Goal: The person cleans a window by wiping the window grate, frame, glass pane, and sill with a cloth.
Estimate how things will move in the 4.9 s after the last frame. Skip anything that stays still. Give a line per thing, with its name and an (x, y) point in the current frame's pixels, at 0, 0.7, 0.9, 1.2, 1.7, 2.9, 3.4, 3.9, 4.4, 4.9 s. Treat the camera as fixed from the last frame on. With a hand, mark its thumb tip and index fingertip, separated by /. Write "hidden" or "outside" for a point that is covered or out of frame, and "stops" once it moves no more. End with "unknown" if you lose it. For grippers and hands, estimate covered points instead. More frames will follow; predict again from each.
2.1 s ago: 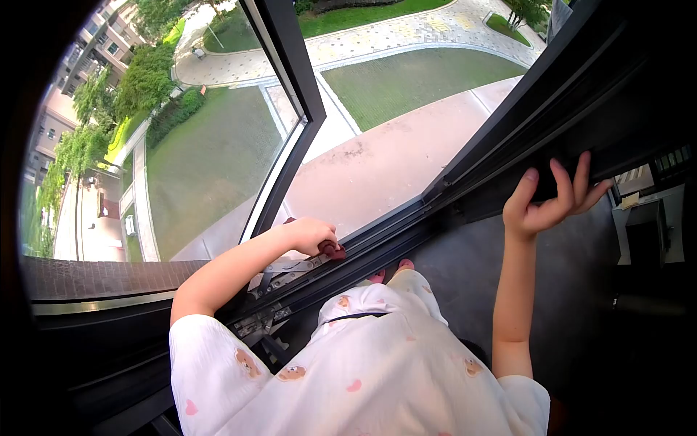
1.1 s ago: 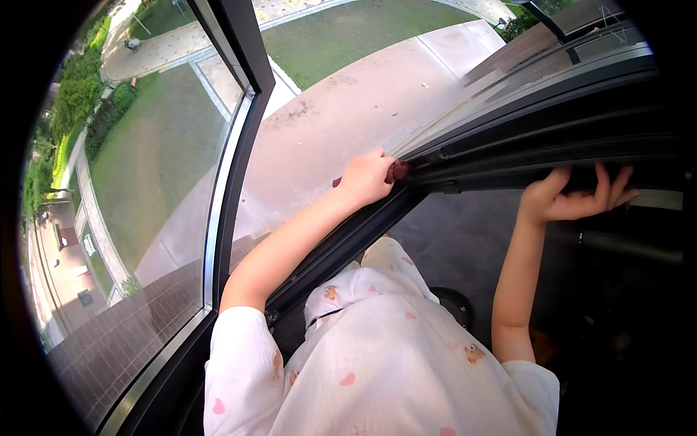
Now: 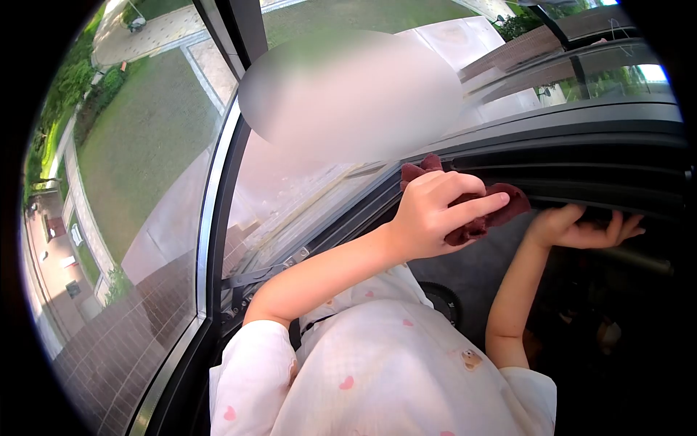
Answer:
dark red cloth: (479, 209) (444, 197) (527, 182) (468, 112) (387, 166) (424, 188) (406, 176) (351, 146) (406, 174) (408, 172)
left hand: (477, 221)/(507, 199) (439, 203)/(466, 180) (523, 188)/(575, 170) (537, 186)/(576, 179) (469, 192)/(503, 178) (417, 198)/(449, 178) (405, 186)/(433, 179) (389, 175)/(410, 183) (403, 189)/(434, 184) (405, 187)/(423, 180)

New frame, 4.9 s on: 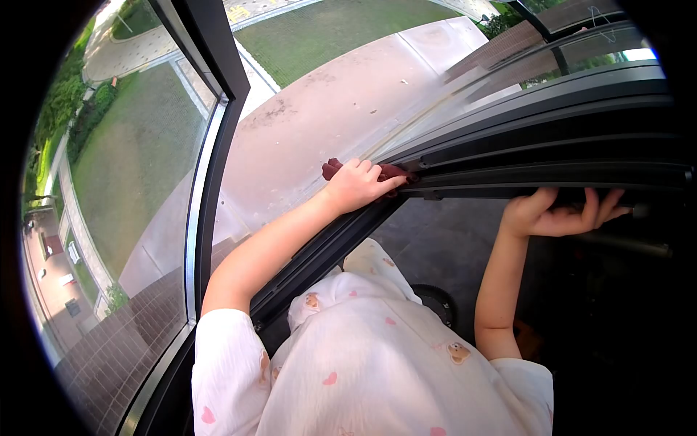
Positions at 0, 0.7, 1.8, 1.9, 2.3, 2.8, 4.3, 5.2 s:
dark red cloth: (383, 172) (328, 156) (327, 172) (329, 173) (329, 166) (345, 204) (353, 188) (344, 210)
left hand: (381, 186)/(399, 179) (366, 181)/(385, 180) (373, 188)/(376, 184) (373, 188)/(374, 184) (371, 190)/(376, 185) (361, 199)/(373, 198) (360, 178)/(368, 162) (365, 204)/(369, 193)

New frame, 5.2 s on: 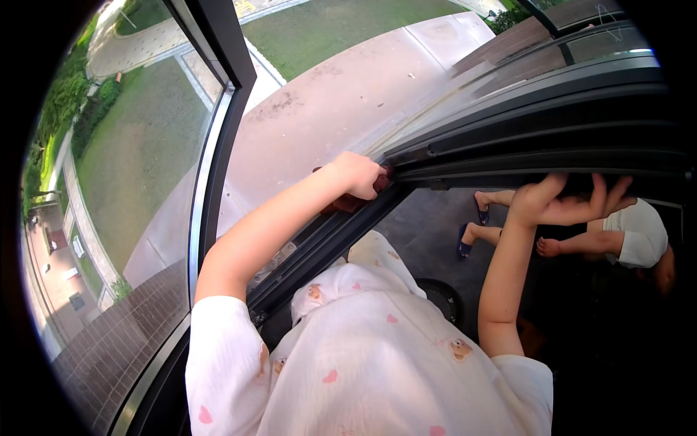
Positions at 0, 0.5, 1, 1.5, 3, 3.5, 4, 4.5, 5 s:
dark red cloth: (351, 199) (333, 199) (345, 207) (261, 222) (284, 284) (321, 266) (306, 306) (297, 304) (299, 316)
left hand: (372, 194)/(376, 183) (346, 203)/(362, 194) (328, 218)/(347, 205) (290, 250)/(311, 238) (286, 302)/(292, 256) (321, 261)/(284, 243) (289, 292)/(291, 273) (267, 303)/(281, 289) (260, 319)/(264, 311)
right hand: (566, 160)/(595, 162) (564, 160)/(598, 162) (566, 162)/(598, 162) (566, 166)/(595, 168) (352, 247)/(324, 211) (316, 241)/(292, 246) (285, 282)/(270, 279) (286, 265)/(267, 288) (279, 292)/(263, 308)

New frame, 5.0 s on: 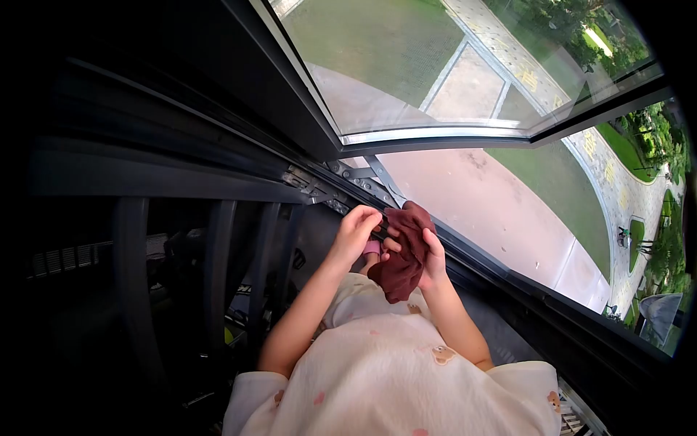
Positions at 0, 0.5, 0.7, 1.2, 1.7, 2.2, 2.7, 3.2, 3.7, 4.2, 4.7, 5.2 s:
dark red cloth: (405, 253) (333, 173) (317, 171) (349, 193) (317, 169) (444, 202) (572, 78) outside (333, 173) (308, 166) (306, 171) (317, 168)
black-framed glass window sash: (457, 57) (457, 57) (457, 57) (457, 57) (449, 6) (481, 7) outside outside outside stops
left hand: (376, 214)/(381, 215) (316, 274)/(323, 273) (322, 276)/(329, 274) (329, 281)/(332, 278) (545, 12)/(570, 2) (569, 51)/(582, 21) (301, 32)/outside (251, 257)/(236, 231) (322, 335)/(321, 327) (342, 338)/(341, 331) (334, 341)/(332, 335) (337, 337)/(336, 330)
right hand: (428, 228)/(397, 216) (333, 193)/(334, 178) (326, 181)/(324, 168) (327, 185)/(318, 174) (344, 180)/(334, 167) (442, 159)/(415, 140) (557, 57)/(577, 66) outside (334, 190)/(330, 174) (313, 176)/(309, 167) (308, 183)/(312, 172) (325, 188)/(327, 179)

